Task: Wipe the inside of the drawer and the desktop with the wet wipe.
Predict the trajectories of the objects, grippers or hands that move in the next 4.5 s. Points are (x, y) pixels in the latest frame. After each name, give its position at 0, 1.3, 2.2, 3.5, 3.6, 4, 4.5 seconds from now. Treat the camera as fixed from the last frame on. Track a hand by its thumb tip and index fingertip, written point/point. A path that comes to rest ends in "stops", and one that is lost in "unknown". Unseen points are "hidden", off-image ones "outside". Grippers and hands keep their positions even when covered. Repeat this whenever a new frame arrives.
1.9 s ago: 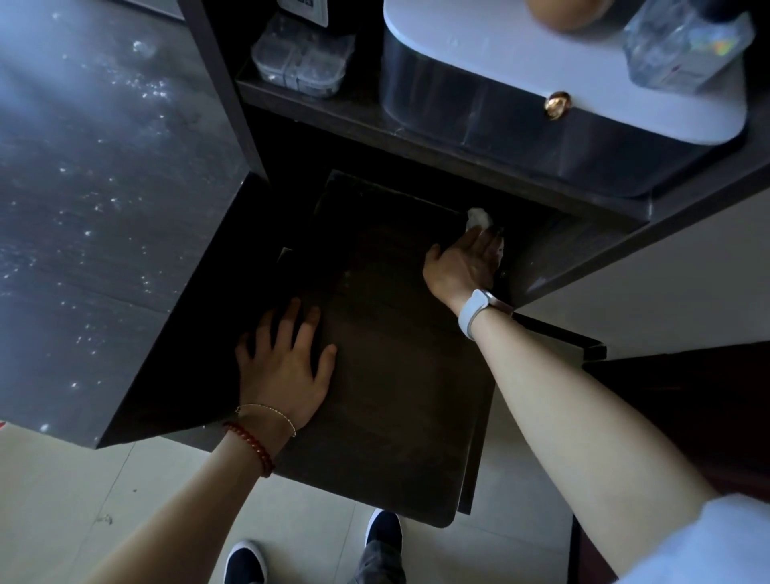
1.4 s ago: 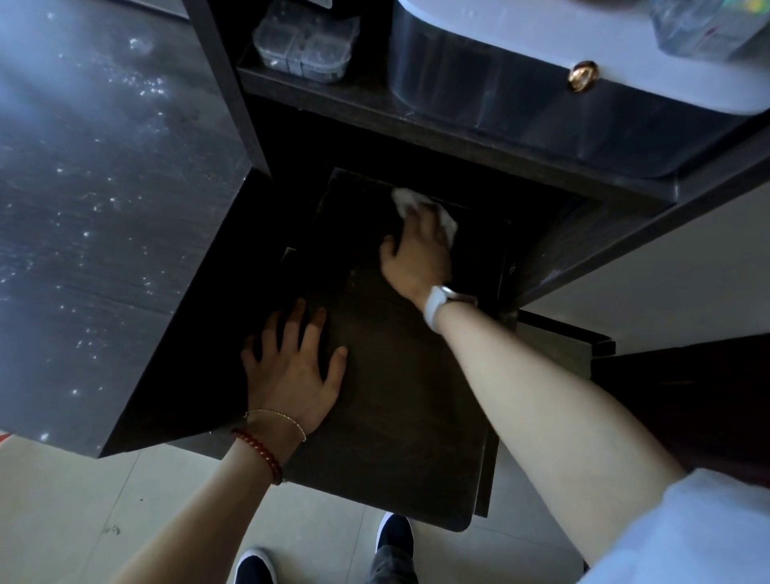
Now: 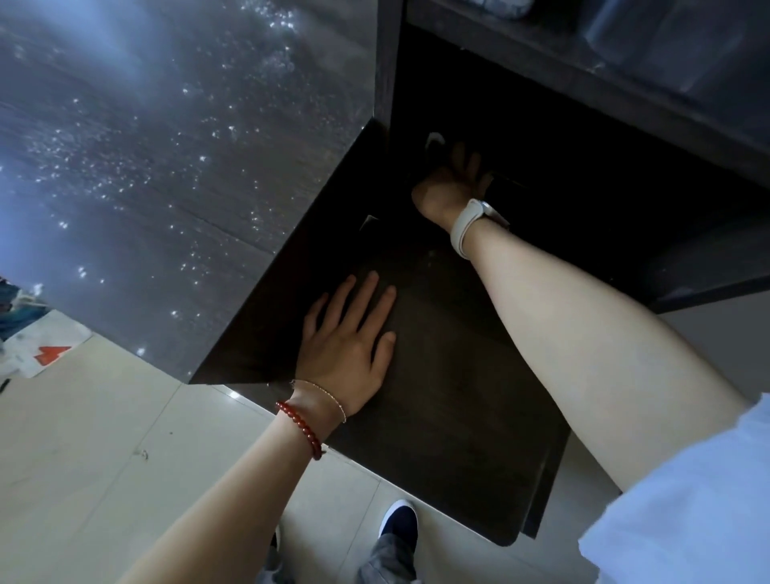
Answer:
white wet wipe: (437, 147) (405, 197) (358, 257) (295, 406) (313, 422) (372, 421) (473, 242)
left hand: (389, 328)/(383, 286) (388, 329)/(383, 291) (337, 371)/(338, 339) (236, 436)/(249, 400) (270, 450)/(281, 398) (340, 410)/(324, 410) (360, 382)/(351, 338)
right hand: (422, 174)/(439, 136) (414, 231)/(400, 183) (380, 282)/(349, 238) (325, 406)/(280, 393) (335, 412)/(296, 406) (394, 399)/(390, 387) (488, 249)/(494, 223)

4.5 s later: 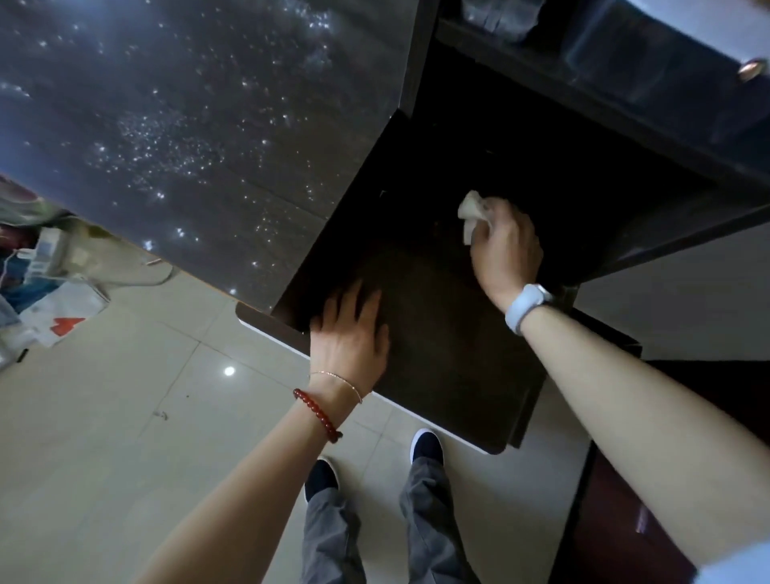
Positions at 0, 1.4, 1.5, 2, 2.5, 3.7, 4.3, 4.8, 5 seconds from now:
white wet wipe: (474, 213) (433, 250) (433, 250) (385, 205) (379, 209) (382, 208) (377, 229) (382, 206) (386, 206)
left hand: (382, 330)/(372, 295) (385, 321)/(370, 297) (384, 322)/(370, 294) (382, 318)/(369, 291) (382, 317)/(370, 287) (381, 317)/(369, 289) (380, 321)/(370, 294) (356, 331)/(350, 315) (359, 331)/(351, 316)
right hand: (487, 218)/(492, 197) (456, 273)/(441, 249) (456, 266)/(441, 239) (398, 227)/(390, 187) (390, 230)/(384, 189) (384, 230)/(386, 187) (385, 247)/(372, 212) (392, 248)/(372, 219) (384, 255)/(377, 207)

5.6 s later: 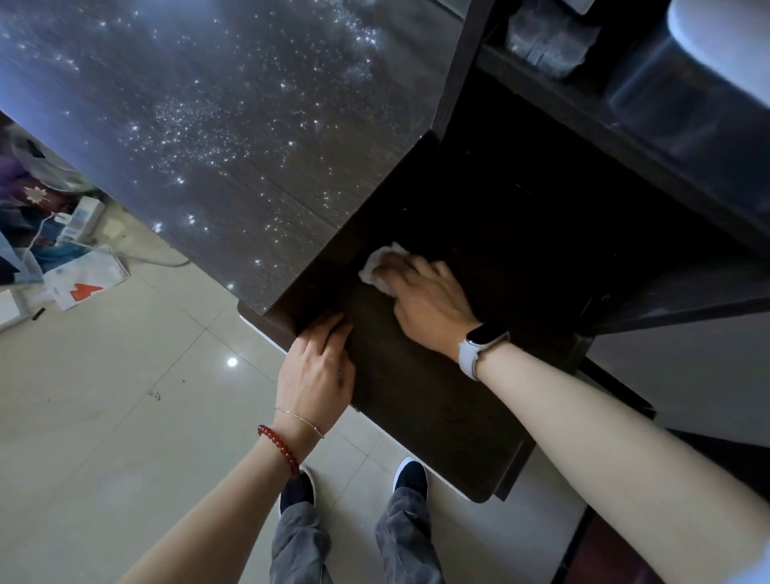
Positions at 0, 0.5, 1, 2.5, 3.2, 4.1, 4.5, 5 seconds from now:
white wet wipe: (383, 266) (461, 176) (470, 163) (510, 192) (520, 190) (471, 166) (443, 210) (610, 253)
left hand: (343, 350)/(344, 330) (424, 295)/(414, 264) (423, 295)/(412, 267) (423, 295)/(409, 268) (423, 294)/(412, 263) (425, 296)/(415, 260) stops
right hand: (400, 294)/(375, 257) (450, 208)/(466, 164) (458, 190)/(476, 154) (509, 207)/(521, 185) (484, 199)/(510, 181) (466, 180)/(473, 157) (449, 240)/(424, 206) (562, 253)/(597, 240)

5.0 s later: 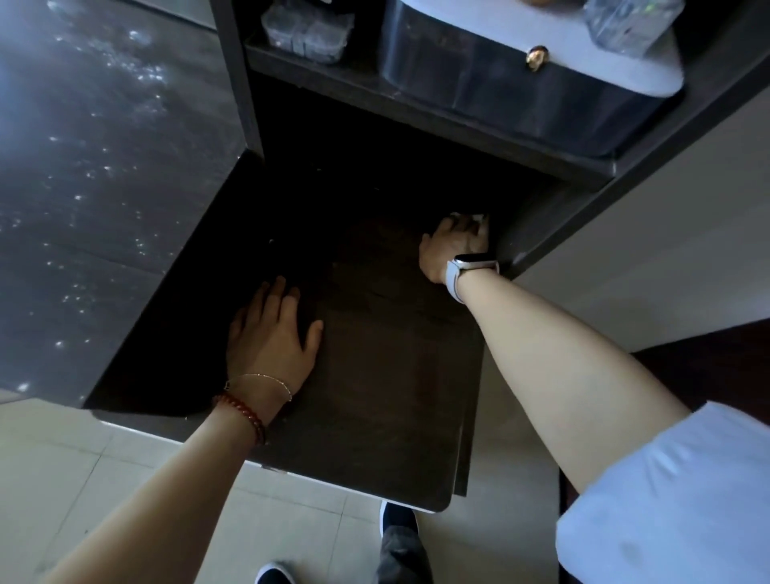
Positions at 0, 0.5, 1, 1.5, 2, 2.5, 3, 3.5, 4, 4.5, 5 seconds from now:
white wet wipe: (472, 223) (457, 304) (481, 308) (508, 339) (474, 317) (496, 297) (481, 346) (485, 309) (506, 272) (501, 249) (437, 411)
left hand: (317, 316)/(293, 283) (341, 350)/(324, 303) (365, 394)/(349, 347) (380, 388)/(351, 350) (389, 391)/(355, 349) (388, 392)/(356, 349) (389, 393)/(356, 353) (480, 361)/(453, 304) (488, 367)/(464, 305) (485, 369)/(465, 307) (408, 392)/(400, 363)
right hand: (434, 236)/(458, 215) (415, 332)/(444, 299) (477, 326)/(469, 301) (527, 343)/(505, 317) (480, 356)/(457, 332) (510, 297)/(492, 290) (489, 372)/(463, 348) (497, 322)/(479, 299) (520, 271)/(511, 251) (506, 278)/(486, 253) (438, 452)/(430, 448)

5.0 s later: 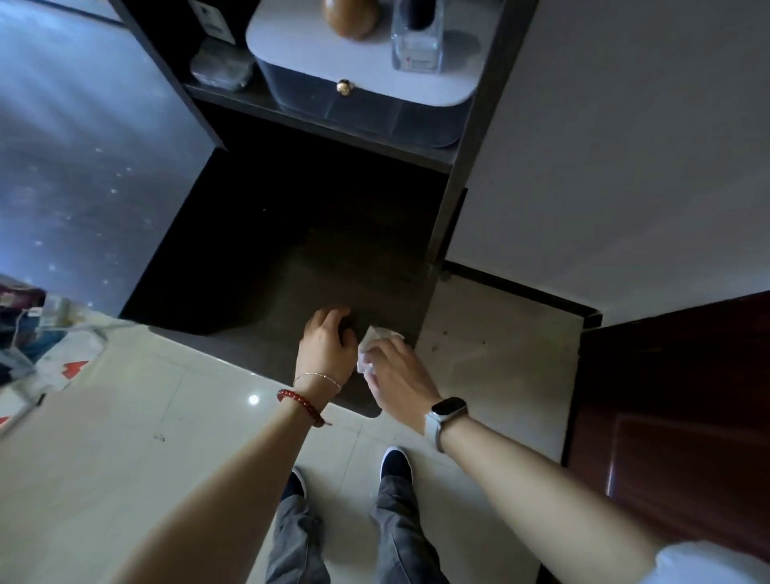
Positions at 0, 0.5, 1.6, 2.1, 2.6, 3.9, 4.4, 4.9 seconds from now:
white wet wipe: (375, 348) (250, 407) (54, 216) outside (74, 238) (80, 66) (155, 64) (112, 59)
left hand: (344, 331)/(345, 310) (202, 390)/(215, 372) outside outside outside outside outside outside
right hand: (372, 378)/(365, 374) (257, 404)/(238, 388) (42, 228)/(86, 205) outside (32, 220)/(117, 229) (32, 66)/(90, 58) (119, 40)/(175, 47) (79, 66)/(122, 59)

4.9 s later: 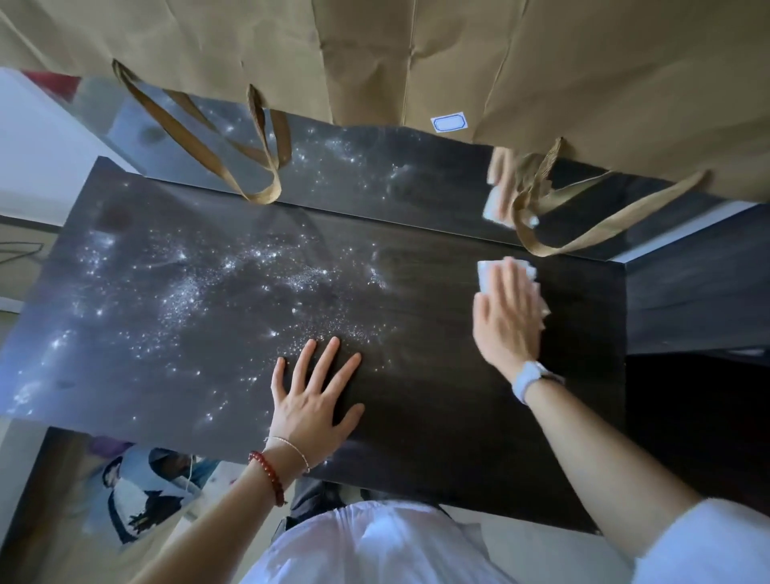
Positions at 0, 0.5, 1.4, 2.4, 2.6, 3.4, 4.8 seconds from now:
white wet wipe: (510, 283) (353, 320) (280, 434) (608, 399) (605, 356) (519, 308) (428, 359)
left hand: (359, 404)/(352, 356) (252, 374)/(261, 342) (158, 401)/(161, 359) (373, 432)/(344, 382) (372, 425)/(345, 381) (388, 380)/(363, 346) (300, 425)/(296, 393)
right hand: (488, 296)/(494, 272) (320, 342)/(327, 307) (249, 453)/(261, 409) (569, 390)/(599, 365) (566, 348)/(599, 327) (497, 322)/(504, 291) (420, 391)/(421, 354)

